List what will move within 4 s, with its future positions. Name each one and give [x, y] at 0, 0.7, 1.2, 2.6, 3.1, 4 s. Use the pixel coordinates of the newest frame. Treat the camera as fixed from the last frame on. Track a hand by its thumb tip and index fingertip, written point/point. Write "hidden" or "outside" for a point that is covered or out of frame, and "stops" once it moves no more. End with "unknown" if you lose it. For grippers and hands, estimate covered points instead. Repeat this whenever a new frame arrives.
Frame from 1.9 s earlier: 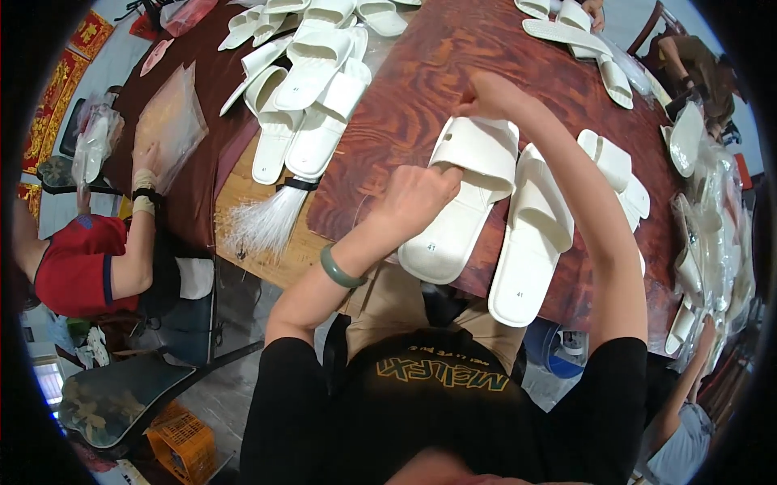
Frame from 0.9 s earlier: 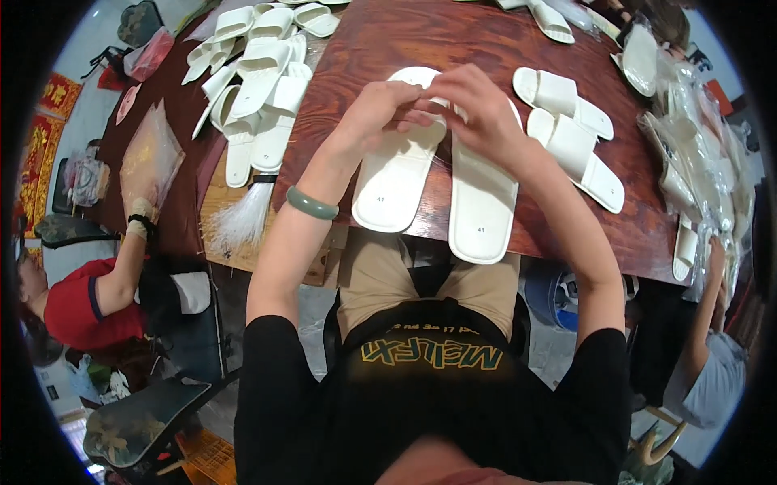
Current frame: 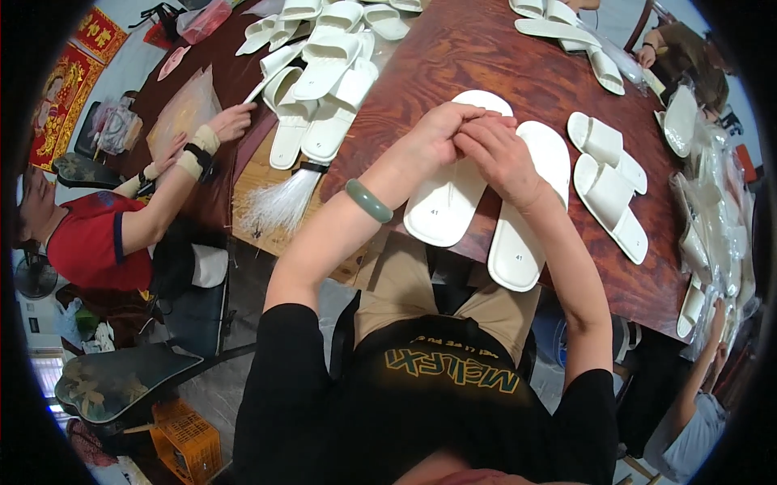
white slide slipper: [529, 209] [529, 209] [529, 209] [552, 190] [551, 191] [516, 224]
thin plastic loop tie: hidden [462, 146] hidden hidden hidden [516, 119]
left hand: [486, 109]/[505, 117] [479, 117]/[481, 126] [535, 126]/[528, 130] [526, 144]/[531, 149] [513, 106]/[516, 109] [508, 97]/[510, 104]
right hand: [473, 159]/[458, 138] [470, 190]/[466, 178] [529, 205]/[535, 221] [543, 182]/[541, 177] [562, 163]/[567, 151] [529, 124]/[524, 115]

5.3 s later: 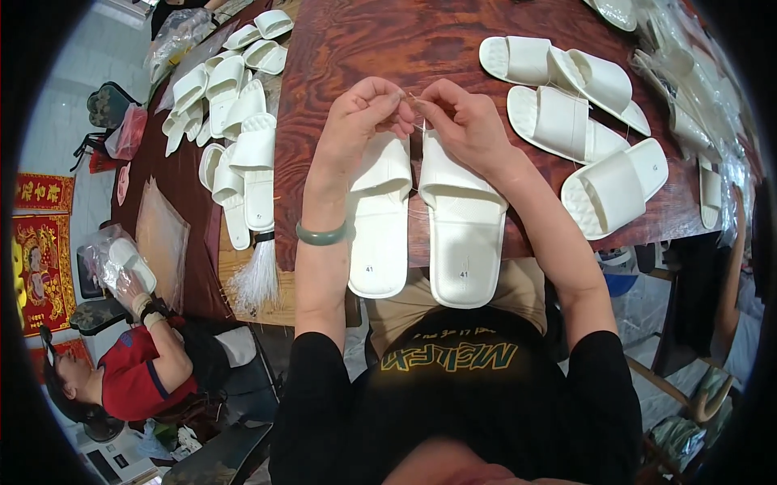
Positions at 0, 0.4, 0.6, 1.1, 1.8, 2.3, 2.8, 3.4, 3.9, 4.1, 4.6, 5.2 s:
white slide slipper: [380, 206] [380, 206] [380, 206] [380, 206] [380, 206] [380, 206] [380, 206] [380, 206] [334, 133] [247, 123] [226, 126] [231, 130]
white slide slipper: [465, 212] [465, 212] [465, 212] [465, 212] [465, 212] [465, 212] [465, 212] [465, 212] [402, 171] [290, 148] [248, 134] [244, 132]
white slide slipper: [599, 89] [599, 89] [599, 89] [599, 89] [599, 89] [599, 89] [599, 89] [599, 89] [599, 89] [599, 89] [599, 89] [618, 104]
left hand: [393, 94]/[403, 97] [402, 100]/[409, 101] stops

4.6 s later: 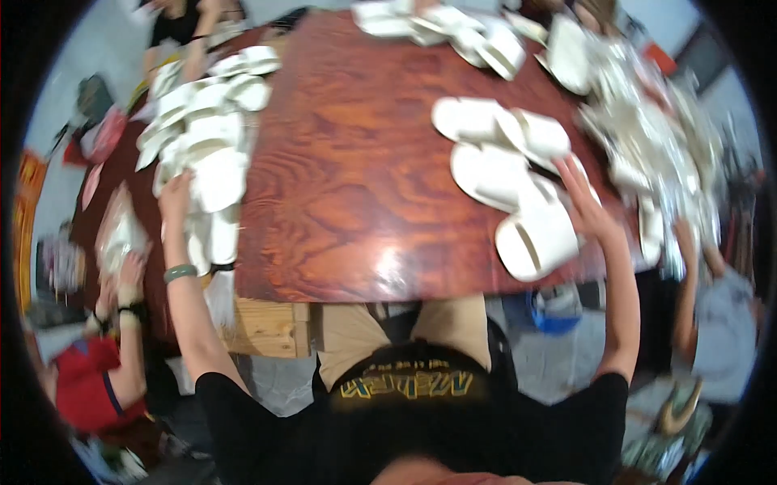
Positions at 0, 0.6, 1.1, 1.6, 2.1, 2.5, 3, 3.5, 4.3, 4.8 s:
white slide slipper: [546, 236] [541, 223] [361, 206] [340, 222] [340, 222] [340, 222] [340, 222] [351, 216] [351, 215] [344, 219]
white slide slipper: [543, 143] [553, 158] [393, 153] [400, 204] stops
thin plastic loop tie: hidden hidden [388, 331] [399, 303] [407, 281] [397, 266] [367, 263] hidden hidden [346, 145]
left hand: [187, 172]/[179, 175] [283, 275]/[287, 267] [362, 382]/[364, 336] [382, 316]/[401, 294] [331, 268]/[348, 260] [371, 251]/[386, 249] [363, 222]/[366, 239] [354, 197]/[353, 209] [355, 193]/[349, 204] [353, 201]/[346, 210]
right hand: [557, 212]/[558, 163] [561, 205]/[560, 193] [389, 181]/[387, 162] [396, 303]/[369, 272] [419, 292]/[407, 302] [396, 253]/[383, 264] [376, 269]/[377, 286] [333, 152]/[338, 153] [331, 153]/[339, 160] [343, 140]/[339, 138]

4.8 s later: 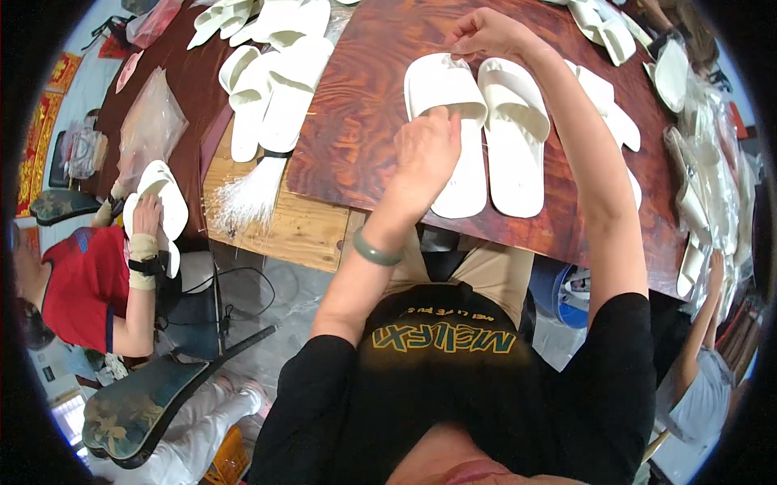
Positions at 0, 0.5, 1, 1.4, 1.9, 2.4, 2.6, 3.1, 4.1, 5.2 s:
thin plastic loop tie: [461, 61] [459, 54] [460, 52] [498, 55] hidden hidden hidden [504, 58] [507, 67] [505, 60]
left hand: [457, 118]/[442, 126] [455, 65]/[453, 59] [452, 60]/[453, 56] [494, 57]/[494, 62] [494, 65]/[493, 72] [494, 69]/[494, 75] [493, 68]/[493, 74] [502, 63]/[503, 70] [497, 67]/[501, 73] [490, 52]/[494, 50]
right hand: [456, 56]/[450, 52] [468, 52]/[465, 47] [461, 185]/[460, 180] [527, 162]/[524, 171] [547, 183]/[527, 185] [535, 174]/[515, 178] [527, 152]/[515, 167] [508, 115]/[513, 126] [516, 68]/[512, 62] [513, 69]/[510, 60]

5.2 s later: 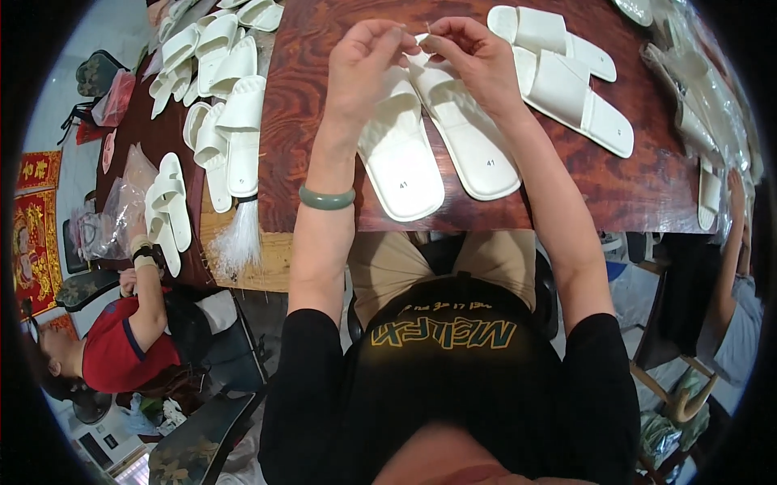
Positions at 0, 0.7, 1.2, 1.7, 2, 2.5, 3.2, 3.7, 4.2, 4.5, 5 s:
white slide slipper: [396, 143] [396, 143] [396, 143] [396, 143] [396, 143] [396, 143] [396, 143] [396, 143] [376, 122] [375, 102] [225, 90]
white slide slipper: [465, 125] [465, 125] [465, 125] [465, 125] [465, 125] [465, 125] [465, 125] [465, 125] [465, 125] [454, 112] [265, 87]
left hand: [398, 32]/[404, 28] [396, 32]/[405, 33] [409, 38]/[415, 39] [412, 41]/[415, 39] [411, 41]/[415, 40] [411, 42]/[415, 41] [325, 6]/[340, 2] outside [416, 95]/[377, 102] [414, 75]/[387, 93] [224, 83]/[223, 103]
right hand: [431, 39]/[426, 30] [422, 46]/[422, 38] [424, 48]/[427, 43] [425, 46]/[426, 44] [425, 47]/[427, 44] [426, 46]/[427, 44] [439, 41]/[438, 35] [428, 45]/[426, 36] [426, 25]/[422, 24] [417, 37]/[417, 38] [593, 40]/[594, 39]

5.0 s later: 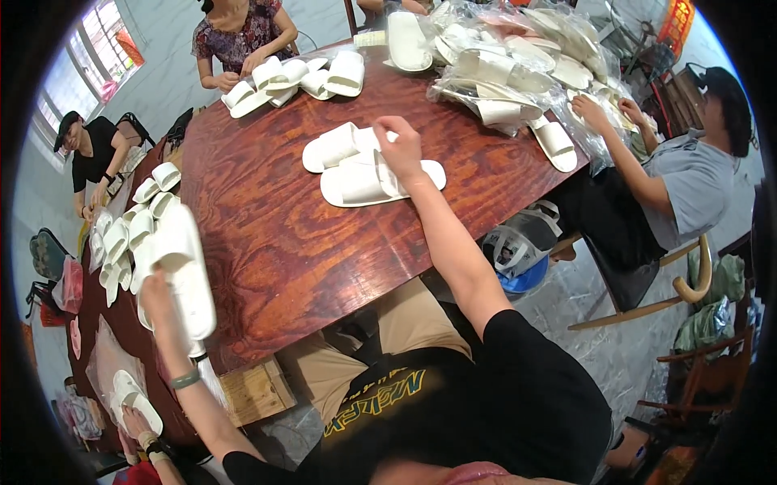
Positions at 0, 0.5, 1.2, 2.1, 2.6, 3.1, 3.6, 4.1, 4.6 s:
white slide slipper: [160, 276] [166, 313] [177, 315] [177, 315] [177, 315] hidden hidden hidden hidden
white slide slipper: [186, 269] [188, 308] [184, 315] [184, 315] [184, 315] hidden hidden hidden hidden
white slide slipper: [350, 145] [350, 145] [302, 189] [302, 229] [302, 229] [302, 229] [302, 229] [310, 241] [327, 259]
white slide slipper: [379, 181] [375, 181] [300, 236] [255, 270] [269, 271] stops
left hand: [158, 271]/[162, 287] [151, 327]/[151, 331] [291, 275]/[259, 260] [254, 299]/[245, 271] [315, 311]/[323, 309] [270, 292]/[277, 298] [251, 273]/[257, 283] [271, 302]/[277, 306] [276, 309]/[280, 318]
right hand: [372, 126]/[373, 123] [390, 164]/[378, 136] [314, 198]/[309, 195] [307, 308]/[291, 301] [304, 259]/[310, 258] [309, 278]/[307, 275] [342, 316]/[347, 311] [262, 243]/[253, 212] [269, 250]/[261, 226]

